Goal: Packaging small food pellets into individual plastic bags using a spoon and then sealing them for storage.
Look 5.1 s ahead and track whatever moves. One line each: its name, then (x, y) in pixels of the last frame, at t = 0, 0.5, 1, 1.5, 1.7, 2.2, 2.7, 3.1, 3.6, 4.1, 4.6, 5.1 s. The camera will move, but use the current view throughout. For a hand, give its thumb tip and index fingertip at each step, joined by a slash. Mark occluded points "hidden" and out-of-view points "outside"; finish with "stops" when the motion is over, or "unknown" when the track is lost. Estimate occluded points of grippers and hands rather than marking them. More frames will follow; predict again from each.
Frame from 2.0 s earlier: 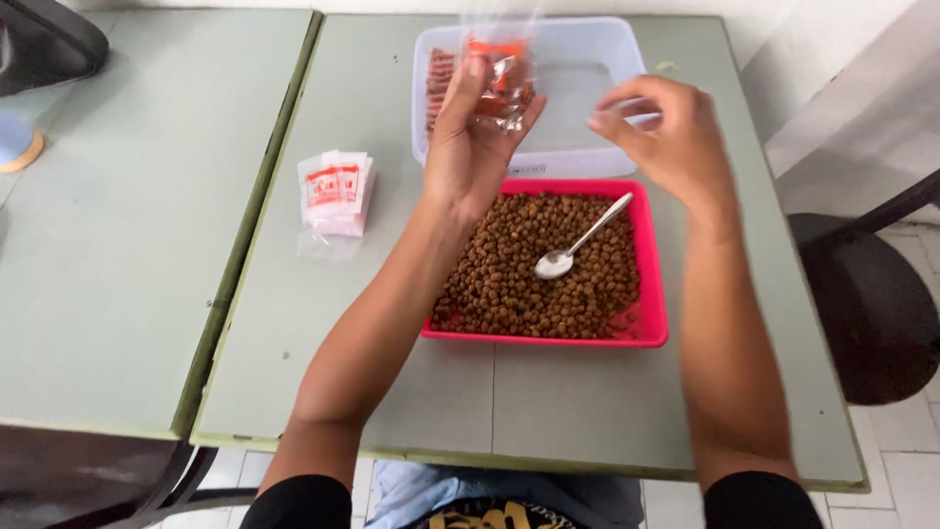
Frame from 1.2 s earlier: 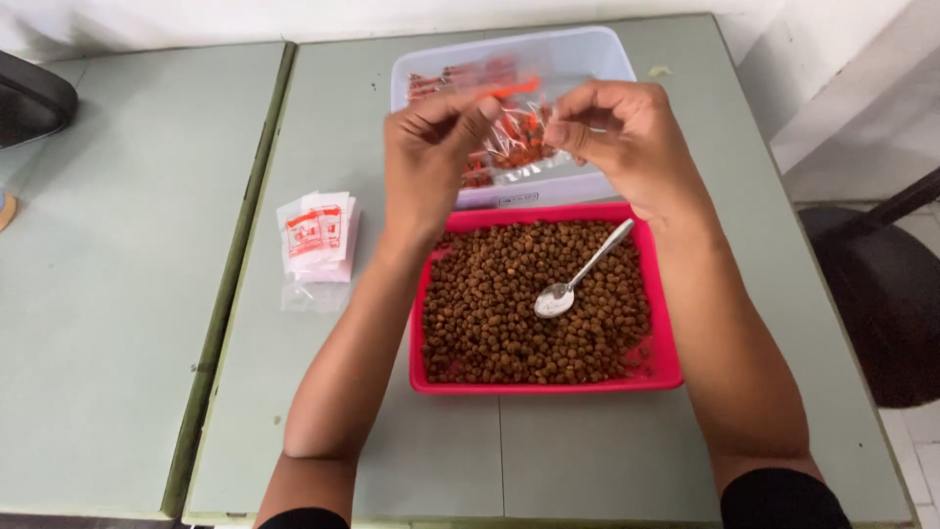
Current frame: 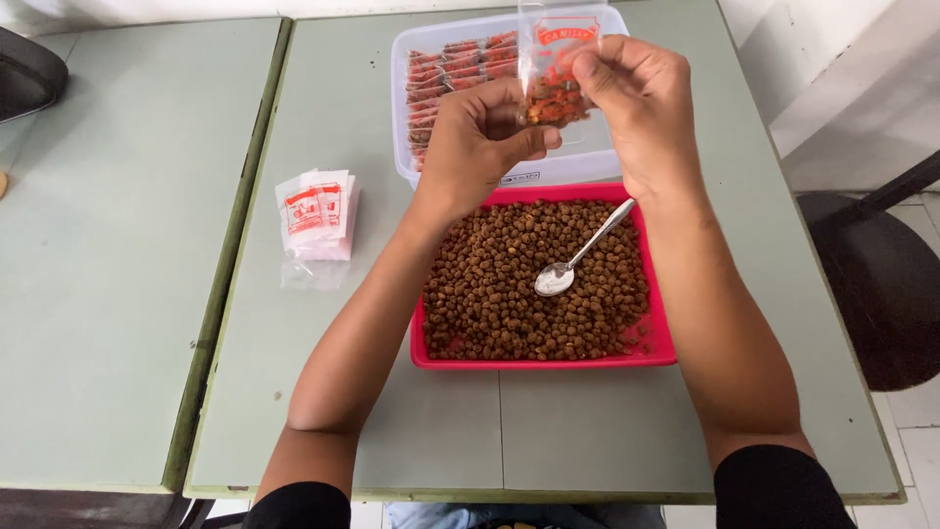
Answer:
clear plastic bag of pellets with orange print: (560, 66) (565, 70) (545, 83) (545, 94) (556, 100) (562, 92) (632, 52) (632, 55) (612, 50) (581, 65) (572, 77) (543, 87)
left hand: (563, 135)/(560, 114) (573, 143)/(572, 112) (575, 145)/(575, 139) (573, 153)/(565, 152) (575, 157)/(575, 155) (571, 166)/(573, 168) (541, 135)/(529, 113) (396, 146)/(418, 158) (415, 132)/(430, 149) (424, 180)/(275, 102) (521, 96)/(533, 62) (517, 92)/(514, 82)
right hand: (574, 58)/(562, 65) (560, 69)/(541, 70) (548, 84)/(530, 96) (575, 72)/(585, 33) (585, 59)/(603, 77) (522, 148)/(511, 118) (616, 31)/(583, 67) (612, 38)/(598, 75) (552, 109)/(566, 96) (531, 135)/(540, 63) (516, 145)/(534, 81) (501, 147)/(498, 106)

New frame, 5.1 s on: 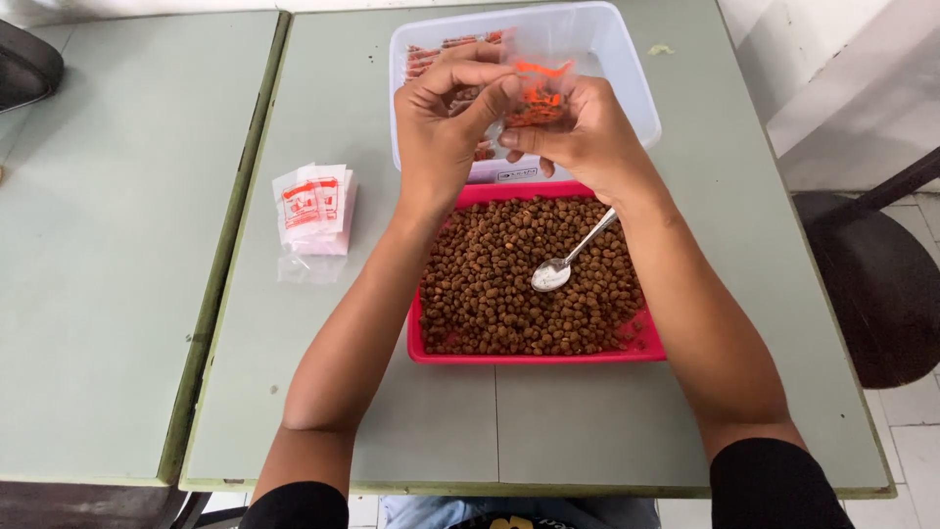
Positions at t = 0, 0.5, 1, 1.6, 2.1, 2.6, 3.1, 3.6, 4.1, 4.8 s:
clear plastic bag of pellets with orange print: (540, 79) (537, 71) (511, 78) (532, 107) (550, 125) (454, 156) (427, 226) (420, 228) (424, 221) (440, 220)
metal spoon: (577, 250) (577, 250) (577, 250) (577, 250) (577, 250) (581, 243) (588, 234) (578, 252) (611, 215) (630, 203)
left hand: (515, 84)/(512, 74) (509, 85)/(511, 101) (542, 118)/(552, 91) (574, 148)/(563, 109) (577, 162)/(561, 166) (496, 197)/(486, 184) (458, 238)/(458, 236) (464, 243)/(459, 240) (463, 241)/(450, 231) (470, 247)/(456, 238)
right hand: (498, 139)/(495, 98) (501, 138)/(510, 134) (492, 152)/(499, 153) (533, 90)/(557, 74) (546, 87)/(556, 65) (622, 189)/(633, 190) (618, 193)/(634, 190) (577, 236)/(584, 243) (614, 205)/(620, 210) (639, 184)/(649, 185)

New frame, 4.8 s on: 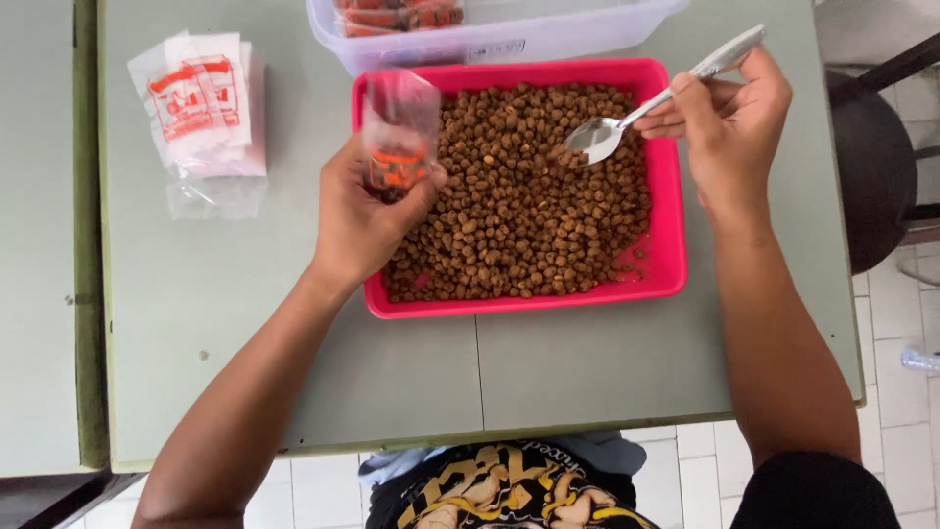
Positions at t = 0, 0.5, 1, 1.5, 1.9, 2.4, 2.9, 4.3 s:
clear plastic bag of pellets with orange print: (398, 135) (446, 165) (475, 196) (456, 165) (399, 136) stops
metal spoon: (655, 101) (660, 113) (649, 137) (660, 148) (662, 105) (627, 123) (645, 114) (614, 141)
left hand: (444, 174)/(424, 162) (452, 209)/(439, 178) (462, 239)/(453, 194) (466, 215)/(445, 187) (445, 178)/(415, 165) stops
right hand: (673, 73)/(686, 75) (692, 80)/(697, 84) (689, 106)/(706, 81) (734, 182)/(833, 183) (681, 79)/(704, 101) (629, 108)/(640, 105) (658, 90)/(670, 92) (622, 119)/(634, 125)

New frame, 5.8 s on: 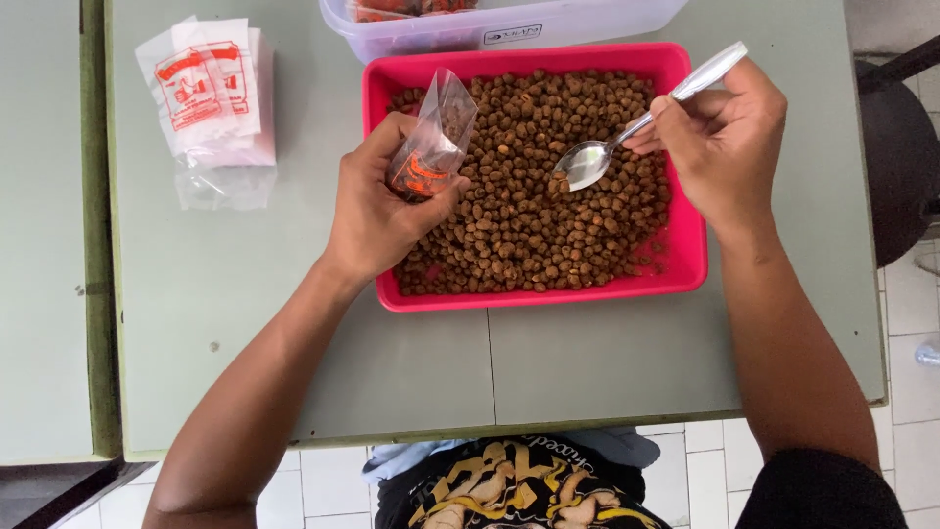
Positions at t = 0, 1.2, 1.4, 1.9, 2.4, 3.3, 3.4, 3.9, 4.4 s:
clear plastic bag of pellets with orange print: (433, 140) (483, 179) (485, 194) (430, 136) (412, 124) stops
metal spoon: (640, 123) (680, 111) (650, 136) (745, 80) (684, 115) (674, 104) (674, 103) (684, 110) (663, 114)
left hand: (465, 180)/(437, 164) (468, 226)/(469, 167) (476, 229)/(471, 177) (462, 179)/(438, 155) (462, 166)/(431, 153) stops
right hand: (655, 96)/(667, 97) (732, 80)/(740, 65) (690, 115)/(746, 88) (783, 58)/(826, 69) (698, 97)/(711, 118) (688, 78)/(705, 83) (688, 76)/(704, 81) (698, 81)/(709, 95) (672, 89)/(679, 90)

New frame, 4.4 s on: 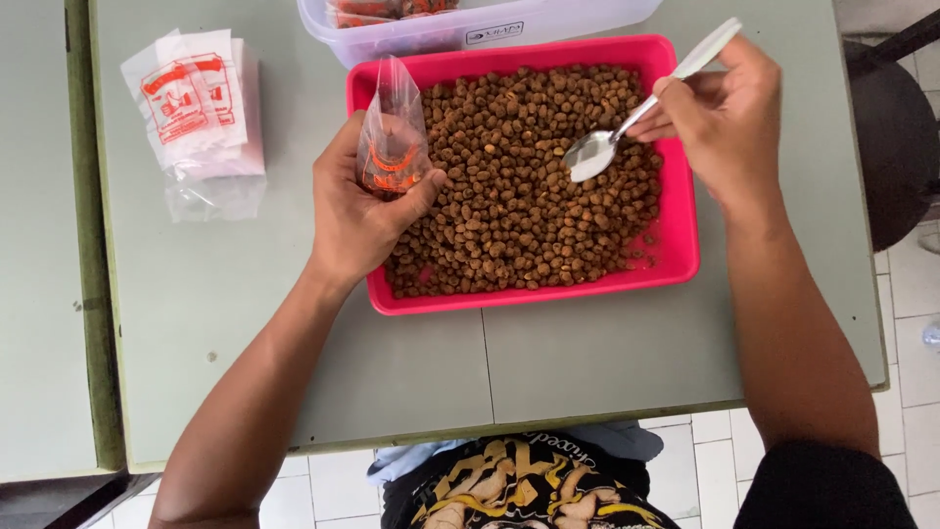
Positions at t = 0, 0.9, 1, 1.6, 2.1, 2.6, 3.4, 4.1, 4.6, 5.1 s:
clear plastic bag of pellets with orange print: (394, 132) (475, 188) (477, 194) (347, 94) (312, 102) (265, 78) (267, 81) (330, 71) (347, 81) (350, 79)
metal spoon: (648, 106) (679, 109) (659, 116) (715, 63) (688, 83) (688, 81) (723, 39) (590, 85) (586, 84) (601, 89)
left hand: (446, 172)/(412, 158) (468, 217)/(453, 168) (467, 221)/(452, 173) (402, 141)/(396, 126) (337, 113)/(350, 68) (336, 135)/(320, 93) (315, 117)/(290, 105) (370, 127)/(365, 100) (378, 127)/(370, 87) (383, 129)/(375, 100)
right hand: (655, 81)/(662, 81) (720, 78)/(729, 54) (697, 82)/(709, 60) (741, 31)/(763, 62) (709, 54)/(730, 62) (715, 54)/(728, 59) (766, 18)/(792, 15) (605, 79)/(619, 95) (606, 76)/(628, 90) (620, 69)/(645, 82)

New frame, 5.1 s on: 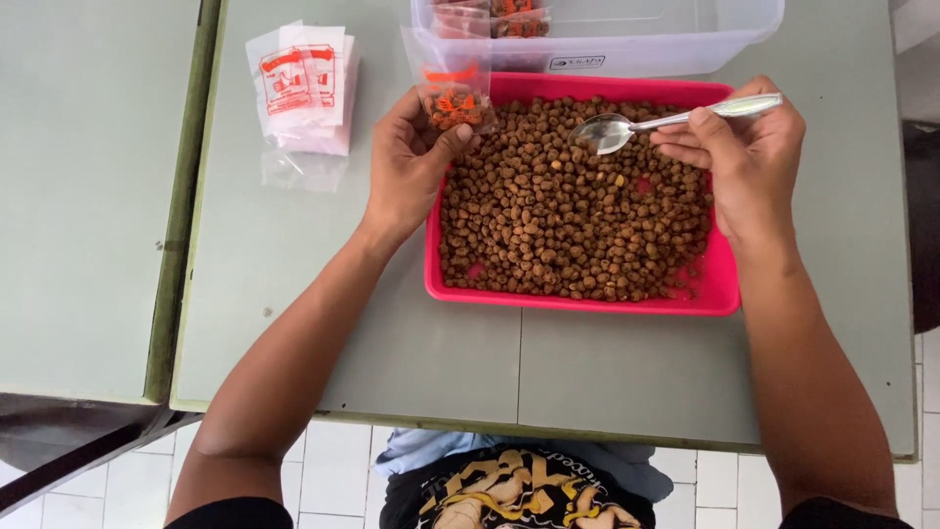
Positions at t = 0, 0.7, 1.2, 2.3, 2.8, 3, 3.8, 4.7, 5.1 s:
clear plastic bag of pellets with orange print: (452, 76) (535, 143) (535, 147) (502, 99) (504, 99) (504, 99) (542, 136) (454, 74) (329, 14)
metal spoon: (670, 121) (750, 134) (674, 180) (753, 110) (746, 110) (748, 104) (765, 114) (724, 146) (707, 151)
left hand: (470, 124)/(468, 98) (496, 170)/(508, 133) (499, 175)/(517, 137) (504, 152)/(498, 130) (505, 151)/(497, 132) (506, 153)/(497, 135) (505, 179)/(515, 146) (472, 130)/(468, 117) (361, 81)/(356, 62)
right hand: (691, 105)/(713, 120) (793, 122)/(801, 144) (703, 210)/(703, 202) (784, 100)/(797, 119) (768, 97)/(782, 120) (775, 90)/(803, 106) (818, 100)/(832, 92) (744, 126)/(757, 132) (725, 130)/(733, 129)

